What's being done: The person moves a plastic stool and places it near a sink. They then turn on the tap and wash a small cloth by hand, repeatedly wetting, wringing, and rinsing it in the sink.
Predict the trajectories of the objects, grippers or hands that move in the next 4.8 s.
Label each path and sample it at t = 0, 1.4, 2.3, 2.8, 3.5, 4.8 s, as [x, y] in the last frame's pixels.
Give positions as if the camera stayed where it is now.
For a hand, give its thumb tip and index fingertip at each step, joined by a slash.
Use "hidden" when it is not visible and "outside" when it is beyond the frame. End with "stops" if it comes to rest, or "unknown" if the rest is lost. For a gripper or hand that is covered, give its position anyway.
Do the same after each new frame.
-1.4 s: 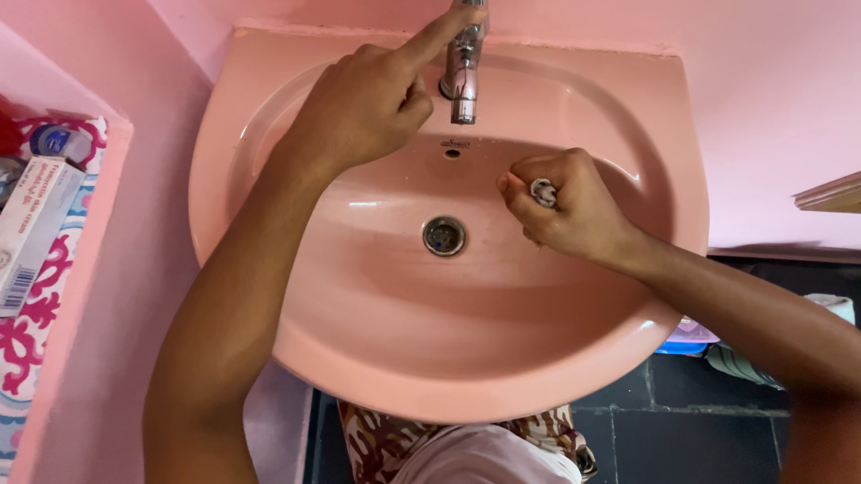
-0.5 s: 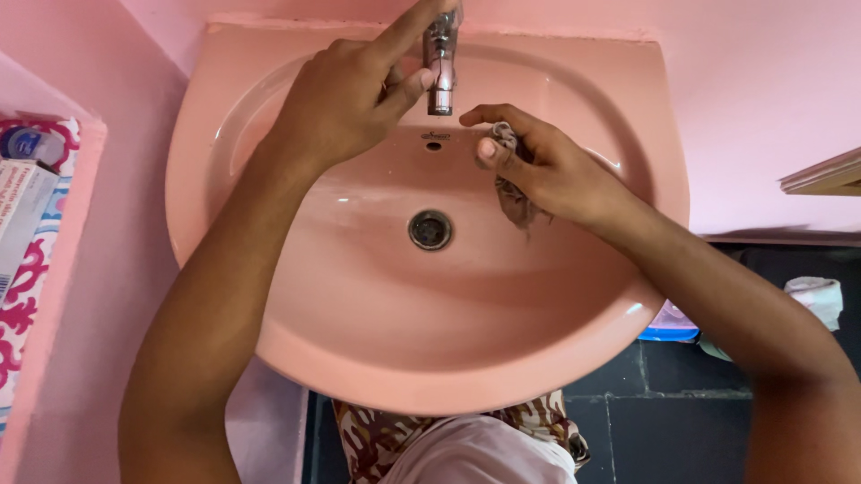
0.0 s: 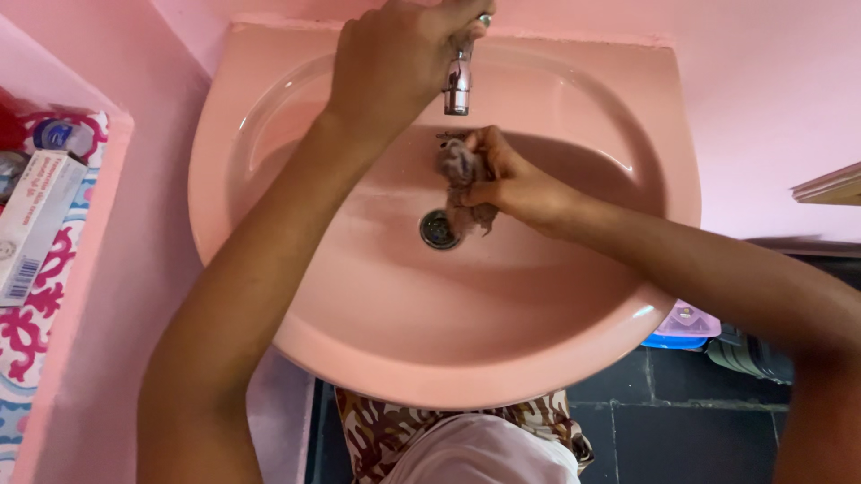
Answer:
small grey-brown cloth: [464, 184] [446, 197] [436, 200] [428, 203] [445, 181] [422, 232]
chrome tap lever: [478, 19] outside [502, 3] [501, 5] [461, 14] [496, 11]
left hand: [476, 29]/[477, 11] [518, 18]/outside [511, 38]/outside [506, 40]/outside [477, 33]/[457, 26] [504, 23]/outside
right hand: [464, 192]/[463, 150] [449, 209]/[454, 200] [433, 201]/[417, 194] [437, 167]/[448, 188] [455, 134]/[437, 151] [446, 255]/[428, 244]

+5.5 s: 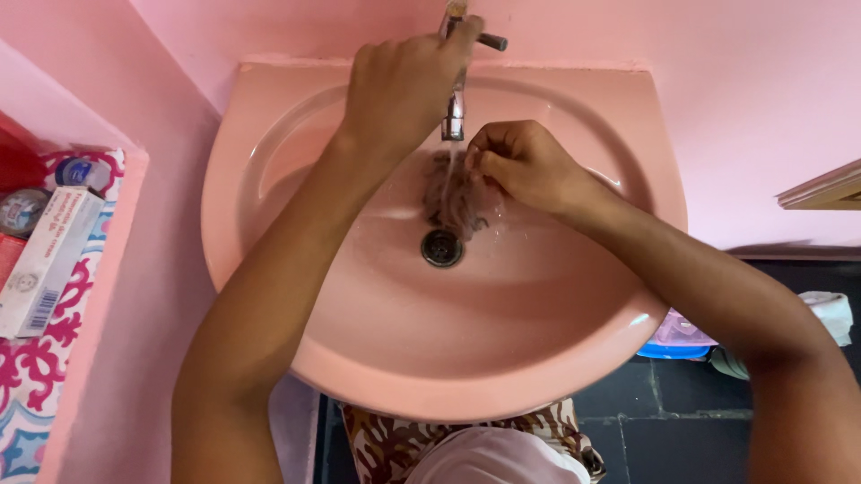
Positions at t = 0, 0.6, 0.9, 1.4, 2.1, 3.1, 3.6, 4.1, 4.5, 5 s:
small grey-brown cloth: [455, 196] [461, 202] [437, 228] [445, 213] [435, 223] [437, 224] [441, 228] [446, 219] [482, 173] [480, 136]
chrome tap lever: [490, 40] [486, 41] [486, 41] [486, 41] [486, 41] [486, 41] [484, 42] [460, 51] [454, 40] [454, 40]
left hand: [454, 57]/[474, 23] [441, 194]/[434, 196] [434, 186]/[425, 206] [419, 203]/[406, 208] [429, 180]/[409, 196] [425, 198]/[423, 207] [437, 195]/[433, 197] [443, 185]/[432, 187] [510, 89]/[476, 111] [491, 77]/[453, 90]
right hand: [482, 161]/[471, 171] [481, 154]/[477, 162] [490, 148]/[494, 140] [468, 182]/[464, 179] [450, 180]/[443, 182] [442, 178]/[437, 169] [492, 62]/[491, 56] [485, 74]/[468, 54] [490, 175]/[489, 134] [536, 89]/[526, 88]

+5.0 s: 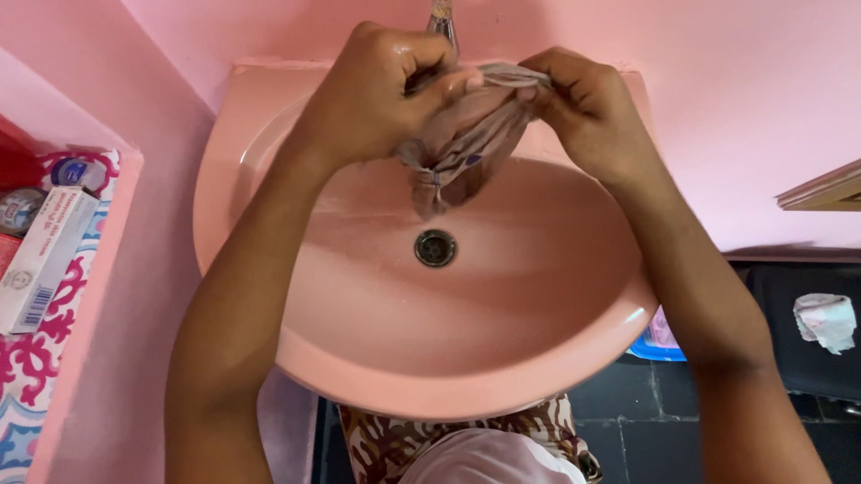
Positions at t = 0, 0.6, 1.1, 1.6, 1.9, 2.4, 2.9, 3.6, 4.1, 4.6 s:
small grey-brown cloth: [468, 137] [491, 132] [444, 118] [429, 125] [429, 114] [418, 98] [495, 168] [493, 134] [507, 150] [520, 139]
left hand: [476, 78]/[440, 91] [407, 107]/[421, 92] [417, 51]/[428, 46] [370, 21]/[356, 44] [335, 2]/[296, 46] outside/[237, 13] [462, 159]/[469, 94] [481, 124]/[515, 76] [485, 140]/[496, 105] [497, 202]/[514, 64]
right hand: [524, 90]/[515, 89] [567, 85]/[554, 81] [551, 108]/[545, 88] [495, 127]/[504, 152] [516, 173]/[519, 152] [530, 90]/[534, 74] [547, 88]/[539, 86] [595, 115]/[554, 134] [501, 188]/[488, 169] [528, 155]/[506, 146]

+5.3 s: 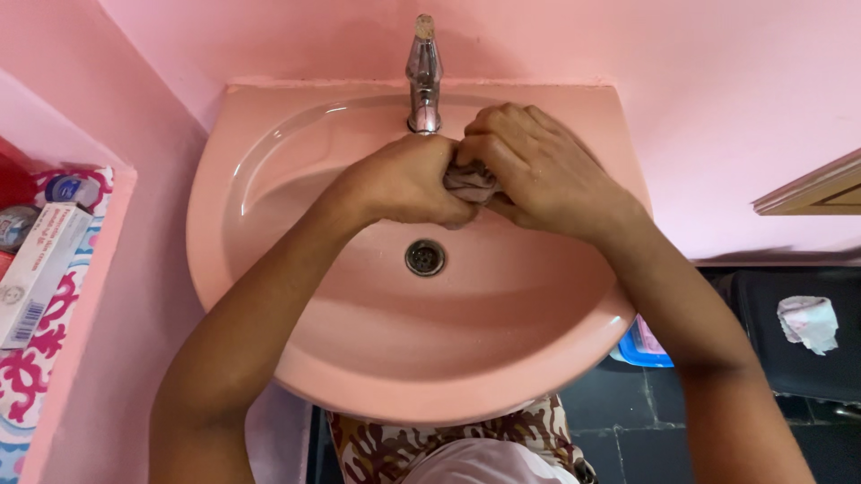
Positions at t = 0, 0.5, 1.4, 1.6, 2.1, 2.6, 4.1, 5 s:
small grey-brown cloth: [471, 181] [485, 214] [477, 192] [483, 189] [416, 229] [290, 204] [345, 215] [300, 172]
left hand: [467, 221]/[450, 200] [465, 209]/[485, 178] [441, 196]/[448, 185] [453, 199]/[453, 183] [400, 254]/[390, 244] [282, 241]/[266, 241] [347, 257]/[313, 224] [320, 206]/[289, 192]
right hand: [480, 202]/[471, 153] [509, 223]/[466, 224] [465, 211]/[499, 192] [477, 201]/[502, 184] [424, 213]/[439, 208] [304, 171]/[312, 157] [436, 73]/[447, 77] [337, 176]/[323, 191]

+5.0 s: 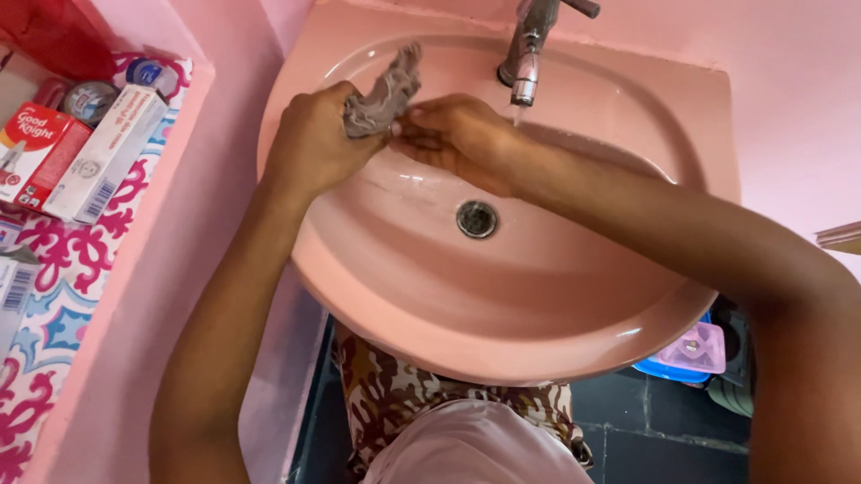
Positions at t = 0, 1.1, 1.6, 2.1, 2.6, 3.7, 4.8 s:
small grey-brown cloth: [381, 98] [399, 130] [444, 194] [524, 172] [503, 137] [513, 116] [500, 128]
chrome tap lever: [581, 5] [581, 5] [581, 5] outside outside outside [548, 4]
left hand: [394, 138]/[365, 118] [392, 170]/[373, 137] [424, 227]/[421, 187] [524, 196]/[518, 167] [509, 168]/[490, 141] [525, 116]/[512, 129] [515, 149]/[494, 138]
right hand: [417, 110]/[397, 125] [511, 135]/[490, 136] [554, 106]/[555, 99] [602, 33]/outside [602, 25]/outside [597, 28]/outside [582, 35]/[579, 15]

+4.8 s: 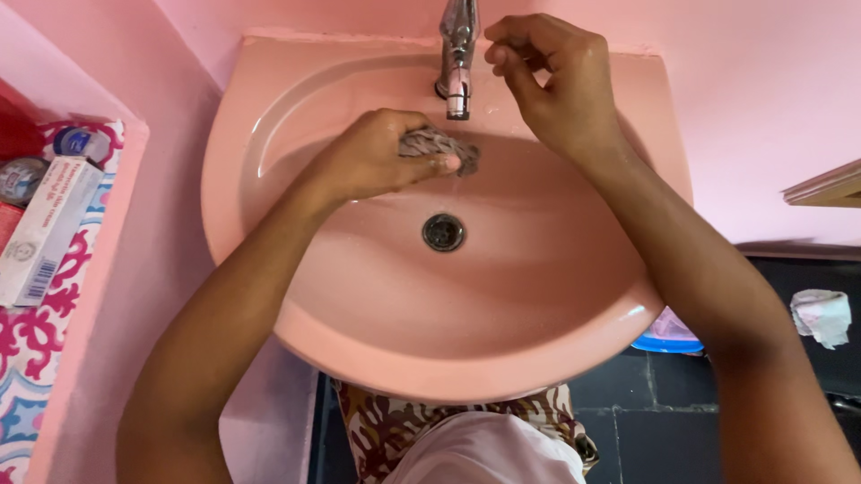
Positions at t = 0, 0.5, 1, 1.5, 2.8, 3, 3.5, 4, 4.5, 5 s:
small grey-brown cloth: [439, 148] [424, 145] [426, 148] [447, 158] [437, 172] [438, 174] [465, 194] [450, 179] [449, 174] [455, 183]
left hand: [455, 167]/[436, 157] [436, 173]/[414, 147] [432, 184]/[437, 137] [428, 159]/[453, 136] [433, 181]/[421, 176] [438, 193]/[440, 174] [437, 168]/[424, 170] [428, 182]/[424, 179] [448, 197]/[445, 181] [460, 227]/[442, 206]
right hand: [500, 48]/[493, 29] [516, 46]/[507, 39] [537, 51]/[527, 64] [460, 180]/[431, 185] [453, 159]/[464, 148] [454, 178]/[440, 146] [457, 221]/[443, 223] [450, 190]/[466, 175] [468, 157]/[476, 153] [478, 141]/[495, 152]

